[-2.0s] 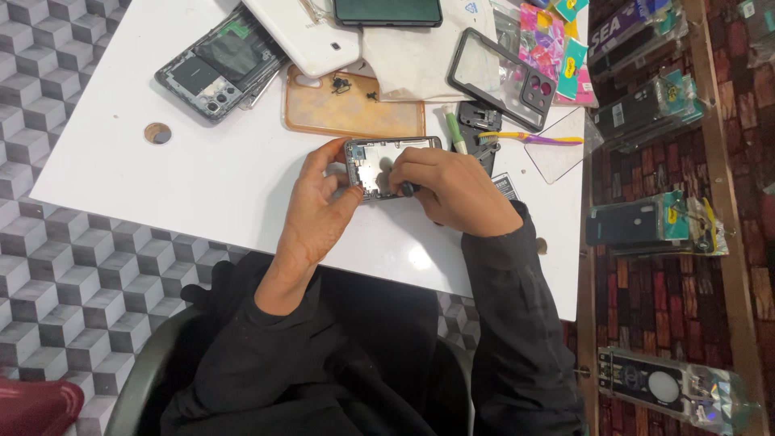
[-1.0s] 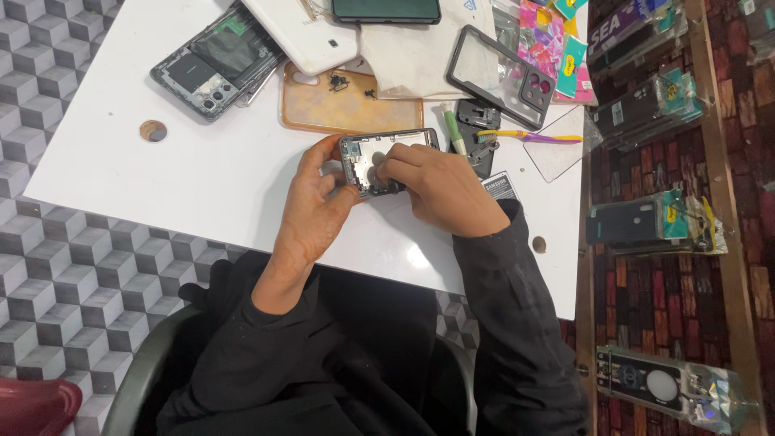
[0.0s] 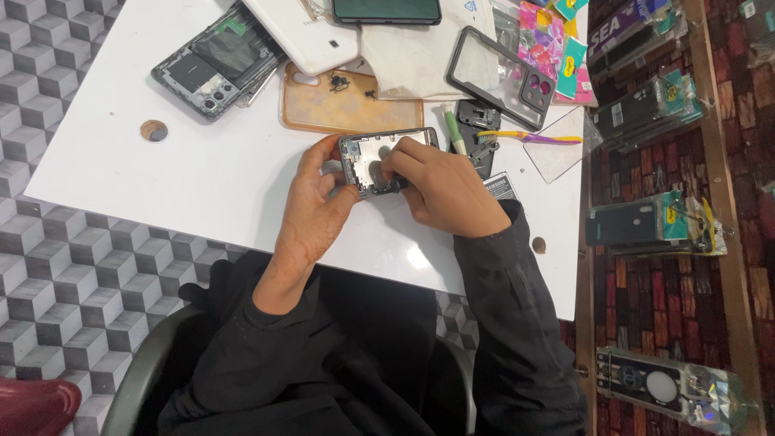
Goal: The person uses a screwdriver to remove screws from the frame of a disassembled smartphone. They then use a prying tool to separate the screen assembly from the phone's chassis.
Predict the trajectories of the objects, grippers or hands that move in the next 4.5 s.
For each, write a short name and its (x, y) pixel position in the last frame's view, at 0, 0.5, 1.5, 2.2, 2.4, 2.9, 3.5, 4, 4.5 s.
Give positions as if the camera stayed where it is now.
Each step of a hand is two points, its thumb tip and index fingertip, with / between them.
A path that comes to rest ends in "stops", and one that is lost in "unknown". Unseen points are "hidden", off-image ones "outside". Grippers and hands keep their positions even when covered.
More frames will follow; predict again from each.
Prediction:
disassembled phone chassis with silver plate: (389, 162) (378, 161) (355, 212) (383, 228) (398, 226) (406, 211) (453, 177) (444, 211) (423, 194)
black and green precision screwdriver: (398, 183) (385, 176) (356, 238) (415, 228) (431, 226) (450, 221) (506, 205) (481, 208) (479, 187)
left hand: (355, 188)/(343, 136) (343, 189)/(332, 135) (311, 246)/(298, 192) (360, 255)/(344, 214) (374, 250)/(371, 227) (374, 241)/(373, 214) (407, 227)/(409, 224) (420, 155)/(420, 154) (464, 144)/(453, 139)
right hand: (415, 187)/(393, 173) (395, 190)/(380, 170) (352, 248)/(338, 237) (391, 230)/(399, 207) (416, 231)/(419, 219) (447, 216)/(446, 214) (491, 197)/(502, 197) (479, 203)/(475, 198) (457, 164)/(474, 156)

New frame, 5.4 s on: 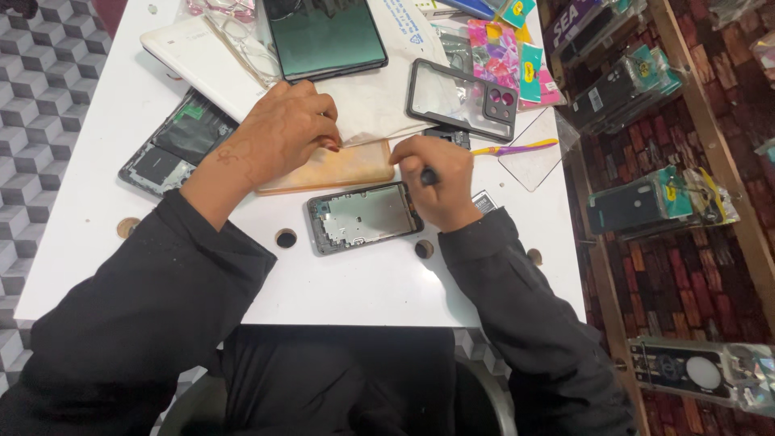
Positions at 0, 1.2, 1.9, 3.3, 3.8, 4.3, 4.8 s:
disassembled phone chassis with silver plate: (364, 218) (378, 233) (382, 240) (374, 231) stops
black and green precision screwdriver: (429, 177) (441, 131) (436, 134) (427, 161) (424, 168) (414, 184) (415, 188)
left hand: (336, 148)/(337, 147) (384, 268)/(411, 210) (386, 268)/(414, 225) (374, 260)/(385, 228) stops
right hand: (400, 151)/(400, 160) (438, 117)/(480, 94) (425, 131)/(458, 104) (426, 178)/(445, 130) (419, 173)/(437, 135) (419, 194)/(427, 164) (419, 201)/(429, 173)

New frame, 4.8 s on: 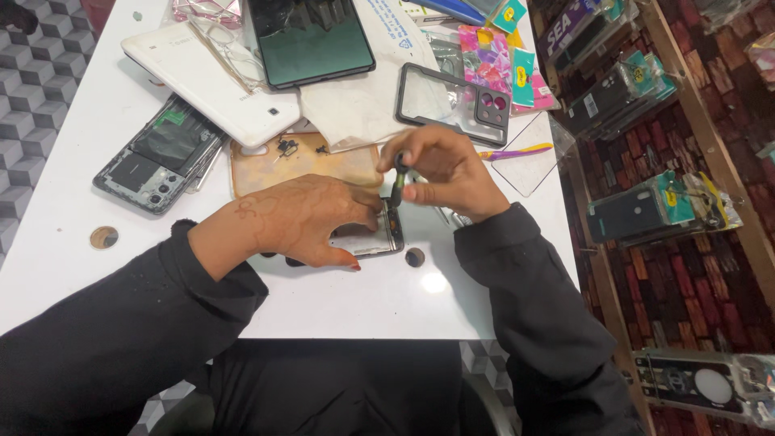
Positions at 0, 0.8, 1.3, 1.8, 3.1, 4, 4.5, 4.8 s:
black and green precision screwdriver: (398, 184) (402, 177) (396, 165) (401, 158) (406, 155) (405, 161) (415, 160) (413, 162)
left hand: (355, 269)/(372, 234) (364, 268)/(365, 227) (360, 266)/(369, 227) (359, 259)/(385, 225) (363, 257)/(386, 221) stops
right hand: (403, 198)/(413, 167) (403, 173)/(412, 153) (398, 168)/(402, 130) (396, 171)/(416, 121) (409, 148)/(418, 119) (407, 170)/(416, 126) (420, 171)/(434, 127) (417, 177)/(431, 131)

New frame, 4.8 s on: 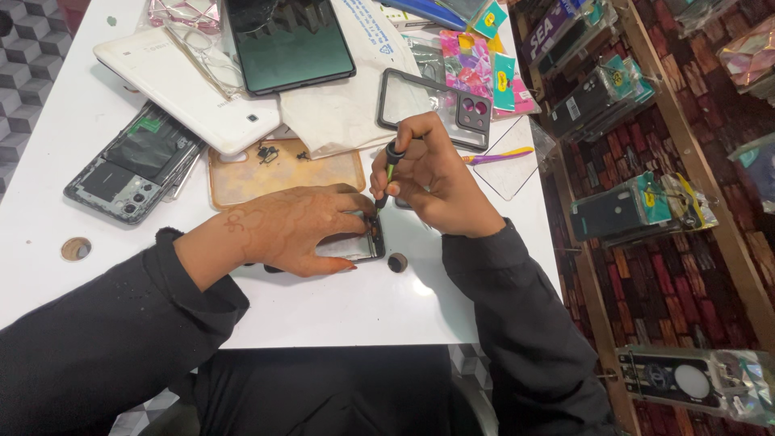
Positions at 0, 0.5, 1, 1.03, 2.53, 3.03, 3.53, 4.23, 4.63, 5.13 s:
disassembled phone chassis with silver plate: (338, 245) (338, 245) (338, 245) (338, 245) (314, 235) (314, 235) (314, 235) (306, 250) (302, 250) (297, 254)
black and green precision screwdriver: (387, 178) (388, 178) (388, 179) (388, 179) (373, 175) (374, 173) (374, 174) (378, 175) (374, 172) (371, 174)
right hand: (392, 192)/(404, 149) (394, 192)/(405, 149) (392, 194)/(402, 151) (393, 194)/(402, 151) (366, 187)/(387, 143) (366, 188)/(387, 140) (382, 185)/(387, 143) (381, 178)/(397, 147) (372, 174)/(390, 140) (378, 170)/(394, 137)

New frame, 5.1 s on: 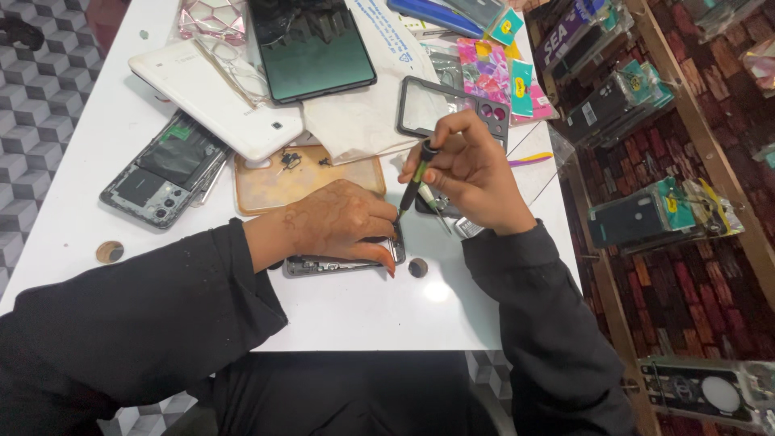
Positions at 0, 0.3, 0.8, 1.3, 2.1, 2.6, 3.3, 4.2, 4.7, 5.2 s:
disassembled phone chassis with silver plate: (341, 259) (340, 257) (335, 256) (331, 257) (360, 243) (354, 245) (349, 246) (338, 243) (338, 243) (340, 253)
black and green precision screwdriver: (415, 180) (412, 176) (406, 178) (406, 177) (408, 173) (401, 174) (412, 180) (448, 156) (420, 172) (401, 190)
left hand: (391, 273)/(382, 242) (388, 271)/(378, 240) (385, 273)/(381, 238) (382, 274)/(377, 240) (378, 279)/(392, 235) (377, 279)/(385, 235) (375, 280)/(367, 243) (340, 179)/(337, 174) (336, 172)/(337, 167) (360, 275)/(375, 247)
right hand: (422, 176)/(440, 143) (412, 169)/(433, 140) (407, 184)/(425, 142) (405, 186)/(422, 146) (400, 200)/(418, 137) (407, 206)/(404, 143) (423, 195)/(432, 146) (436, 172)/(483, 115) (419, 190)/(445, 127) (407, 205)/(415, 149)

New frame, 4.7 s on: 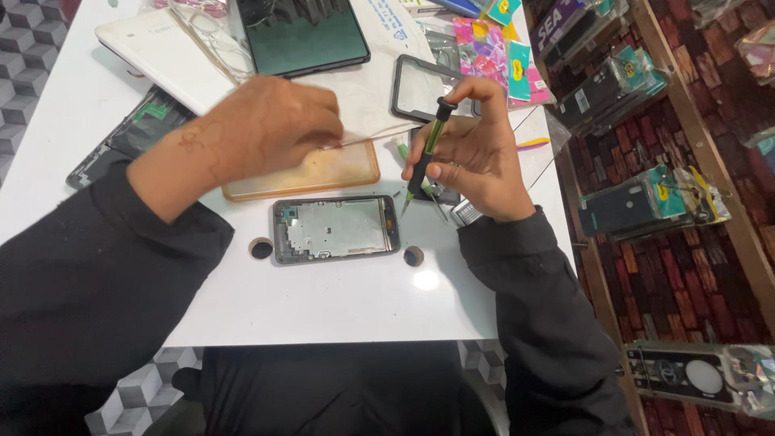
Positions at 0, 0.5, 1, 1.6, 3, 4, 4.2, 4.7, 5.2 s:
disassembled phone chassis with silver plate: (335, 229) (338, 239) (335, 236) (335, 235) (336, 232) (353, 234) (352, 235) (354, 233) (368, 235)
black and green precision screwdriver: (426, 151) (405, 172) (397, 175) (409, 201) (397, 188) (406, 183) (403, 184) (403, 184) (407, 196)
left hand: (334, 152)/(335, 146) (360, 263)/(375, 232) (358, 261)/(375, 232) (357, 261)/(376, 235) (356, 260)/(375, 232) (368, 259)/(375, 233) (366, 257)/(369, 237) (370, 265)/(380, 227) (379, 261)/(373, 227)
right hand: (425, 171)/(454, 102) (411, 188)/(421, 127) (401, 191)/(411, 136) (415, 201)/(431, 183) (408, 188)/(407, 159) (405, 190)/(418, 149) (405, 189)/(412, 155) (403, 200)/(416, 146) (413, 212)/(415, 184)

